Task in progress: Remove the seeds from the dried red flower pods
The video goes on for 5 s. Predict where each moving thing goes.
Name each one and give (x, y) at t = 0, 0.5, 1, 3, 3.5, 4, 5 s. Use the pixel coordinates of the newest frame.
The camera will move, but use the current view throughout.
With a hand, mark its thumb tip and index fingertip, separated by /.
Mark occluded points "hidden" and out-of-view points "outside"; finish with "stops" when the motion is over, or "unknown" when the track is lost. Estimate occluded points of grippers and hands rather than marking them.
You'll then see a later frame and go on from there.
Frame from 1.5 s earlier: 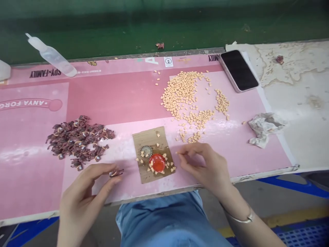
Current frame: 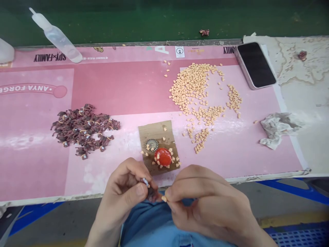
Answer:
dark red pod-like piece: (151, 191) (156, 185) (109, 94) hidden hidden hidden hidden
dark red pod-like piece: hidden hidden hidden hidden (161, 188) (166, 197) (141, 91)
small beige seed-like piece: (164, 198) (132, 132) (113, 94) hidden hidden hidden hidden
small beige seed-like piece: hidden hidden hidden (175, 141) (176, 180) (171, 192) (145, 90)
left hand: (148, 184)/(147, 185) (157, 178)/(148, 181) (110, 88)/(106, 84) unknown

